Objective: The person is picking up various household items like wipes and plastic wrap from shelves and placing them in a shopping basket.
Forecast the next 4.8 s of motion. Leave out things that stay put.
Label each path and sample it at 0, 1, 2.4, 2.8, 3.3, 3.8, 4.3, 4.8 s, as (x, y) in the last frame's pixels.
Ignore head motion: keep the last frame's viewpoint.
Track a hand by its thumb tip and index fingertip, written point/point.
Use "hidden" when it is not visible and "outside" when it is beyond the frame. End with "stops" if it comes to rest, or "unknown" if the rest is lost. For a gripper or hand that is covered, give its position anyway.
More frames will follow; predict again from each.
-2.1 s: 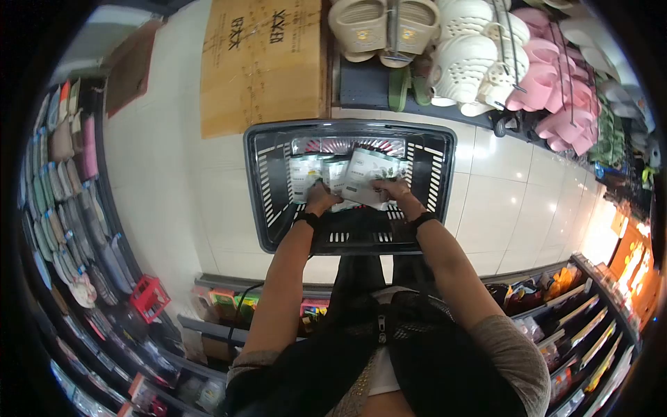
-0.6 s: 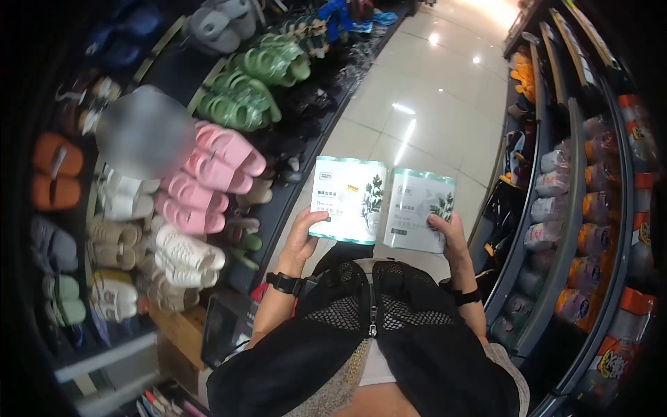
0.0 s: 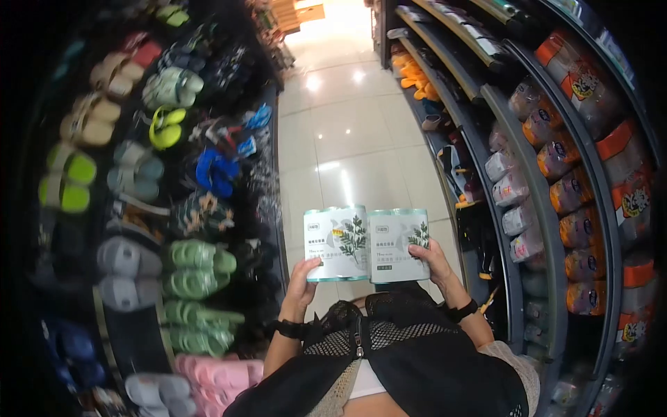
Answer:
white and green leaf-print pack: (336, 244) (359, 30) (438, 27) (439, 31) (440, 29) (440, 29) (449, 28) (449, 28)
white and green leaf-print pack: (399, 245) (388, 43) (444, 33) (449, 39) (450, 38) (451, 43) (462, 44) (462, 44)
left hand: (315, 255)/(322, 249) (349, 24)/(351, 29) (441, 17)/(441, 21) (442, 23)/(444, 22) (441, 21)/(444, 21) (444, 22)/(444, 23) (449, 18)/(447, 17) (436, 62)/(437, 64)
right hand: (412, 243)/(407, 234) (390, 28)/(390, 32) (449, 23)/(451, 28) (455, 33)/(455, 37) (457, 31)/(457, 35) (458, 36)/(461, 40) (455, 58)/(455, 62) (388, 98)/(385, 97)

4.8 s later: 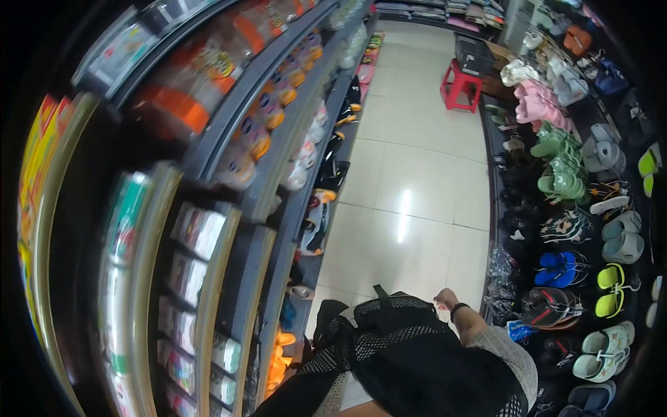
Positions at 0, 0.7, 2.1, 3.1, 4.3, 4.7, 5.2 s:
white and green leaf-print pack: hidden hidden (483, 71) (483, 71) (488, 64) (490, 63) (495, 57)
left hand: (307, 348)/(304, 347) (356, 177)/(356, 179) (412, 53)/(412, 55) (482, 36)/(482, 37) (487, 58)/(485, 58) (486, 56)/(485, 57) (490, 53)/(489, 54)
right hand: (434, 294)/(438, 297) (453, 184)/(453, 187) (471, 74)/(472, 78) (489, 42)/(490, 45) (488, 63)/(490, 69) (489, 62)/(490, 66) (495, 55)/(496, 61)

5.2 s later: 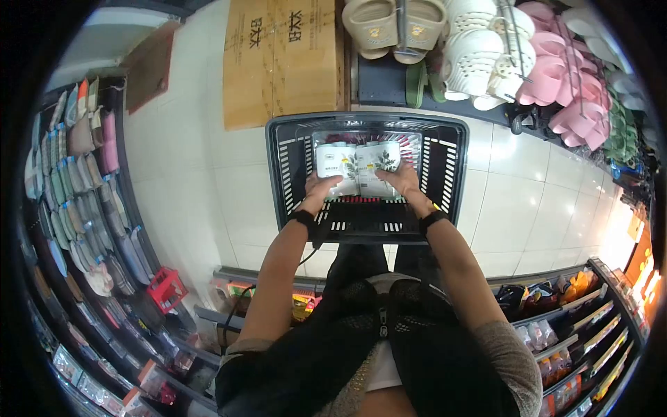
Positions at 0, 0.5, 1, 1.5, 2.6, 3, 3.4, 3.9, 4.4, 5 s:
white and green leaf-print pack: (337, 169) (444, 221) (571, 284) (605, 275) (622, 291) (622, 298) (612, 314) (601, 323) (593, 320) (592, 322)
white and green leaf-print pack: (379, 169) (517, 257) (567, 324) (594, 309) (612, 314) (606, 319) (587, 325) stops
left hand: (339, 177)/(327, 171) (463, 266)/(460, 241) (582, 316)/(583, 302) (615, 297)/(613, 288) (628, 304)/(627, 300) (628, 308)/(627, 305) (619, 323)/(617, 321) (606, 335)/(605, 334) (604, 326)/(603, 325) (600, 333)/(599, 332)
right hand: (379, 172)/(395, 165) (535, 279)/(537, 261) (573, 344)/(574, 334) (599, 327)/(598, 319) (616, 326)/(615, 323) (611, 328)/(610, 326) (592, 337)/(589, 336) (588, 338)/(586, 338) (591, 338)/(587, 339) (594, 338)/(590, 339)

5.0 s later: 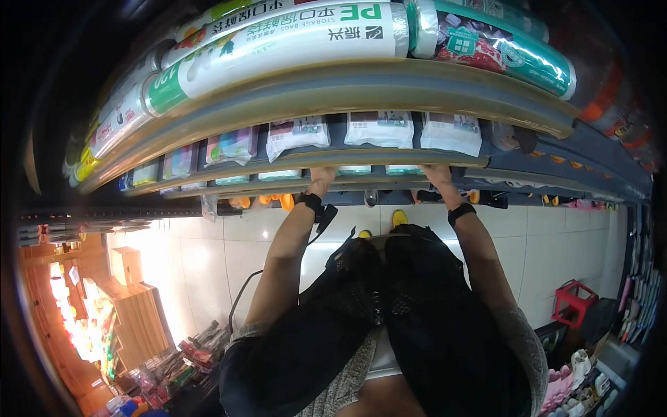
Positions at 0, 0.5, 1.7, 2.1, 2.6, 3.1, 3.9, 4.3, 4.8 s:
white and green leaf-print pack: (354, 169) (353, 166) (339, 159) (339, 159) (339, 159) (339, 159) (339, 159) (339, 159) hidden
white and green leaf-print pack: (404, 169) (408, 164) (410, 149) (410, 149) (410, 149) (410, 149) (410, 149) (410, 149) hidden
teal roll of plastic bags: (493, 50) (493, 50) (484, 49) (483, 47) (446, 189) (418, 206) (556, 236) (592, 269) (618, 261)
teal roll of plastic bags: (495, 15) (495, 15) (495, 15) (495, 15) (495, 15) (473, 13) (595, 243) (606, 281) (622, 273)
left hand: (339, 156)/(331, 151) (341, 153)/(335, 148) (376, 208)/(370, 189) (484, 246)/(490, 210) (486, 272)/(473, 183) (445, 284)/(438, 206) (577, 268)/(579, 244) (610, 285)/(606, 273) (633, 266)/(627, 262)
right hand: (414, 158)/(420, 152) (417, 166)/(435, 152) (547, 96)/(553, 45) (549, 108)/(557, 51) (574, 168)/(581, 87) (529, 55)/outside (588, 270)/(590, 249) (604, 299)/(602, 285) (623, 283)/(618, 274)

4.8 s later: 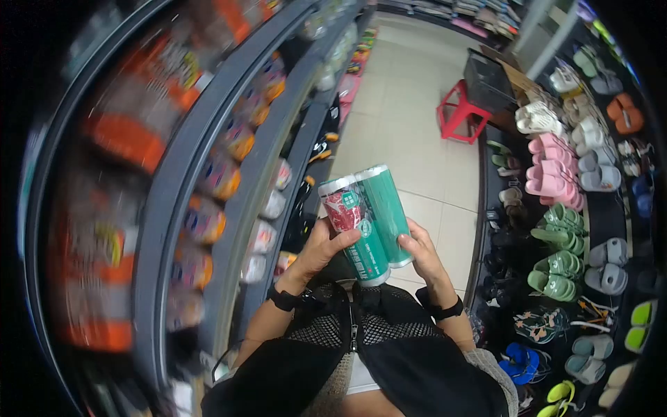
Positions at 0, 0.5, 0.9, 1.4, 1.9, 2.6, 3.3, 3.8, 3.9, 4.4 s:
teal roll of plastic bags: (354, 231) (431, 88) (469, 52) (477, 39) (479, 26) (482, 31) (489, 34) (487, 61) (484, 65) (487, 72)
teal roll of plastic bags: (387, 216) (441, 124) (470, 78) (476, 60) (484, 53) (469, 78) (465, 83) stops
left hand: (358, 228)/(361, 211) (434, 86)/(434, 94) (469, 52)/(467, 58) (477, 38)/(475, 44) (479, 28)/(478, 31) (477, 34)/(475, 38) (487, 37)/(483, 40) (489, 43)/(484, 44) stops
right hand: (401, 233)/(388, 218) (453, 107)/(441, 109) (482, 65)/(472, 67) (486, 47)/(479, 50) (488, 40)/(484, 43) (472, 66)/(472, 71) (488, 42)/(483, 43) (484, 61)/(483, 65) (482, 65)/(482, 69) (482, 73)/(481, 74)

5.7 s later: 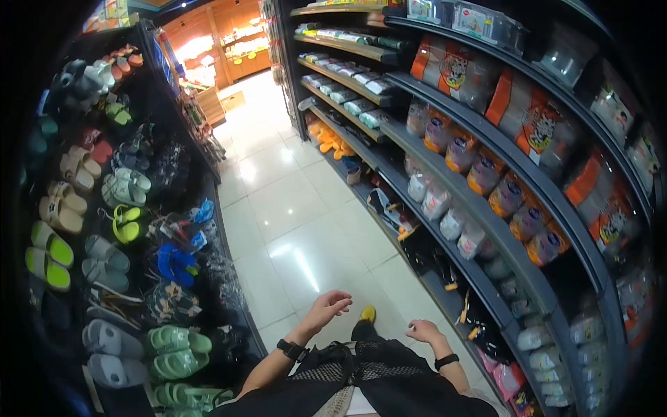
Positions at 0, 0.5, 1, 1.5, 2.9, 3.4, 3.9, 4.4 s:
teal roll of plastic bags: (390, 43) (390, 43) (390, 43) (382, 39) (356, 57) (352, 65) (370, 68) (394, 128)
teal roll of plastic bags: hidden hidden hidden hidden (379, 31) (395, 41) (381, 47) (402, 128)
left hand: (346, 297)/(348, 294) (357, 187)/(358, 189) (339, 127)/(341, 129) (352, 88)/(354, 89) (353, 53)/(359, 50) (347, 60)/(354, 58) (360, 63)/(369, 62) (381, 113)/(393, 119)
right hand: (404, 330)/(407, 323) (395, 190)/(398, 186) (364, 75)/(364, 73) (387, 40)/(389, 32) (377, 35)/(382, 31) (394, 44)/(403, 39) (376, 52)/(386, 44) (386, 123)/(401, 134)

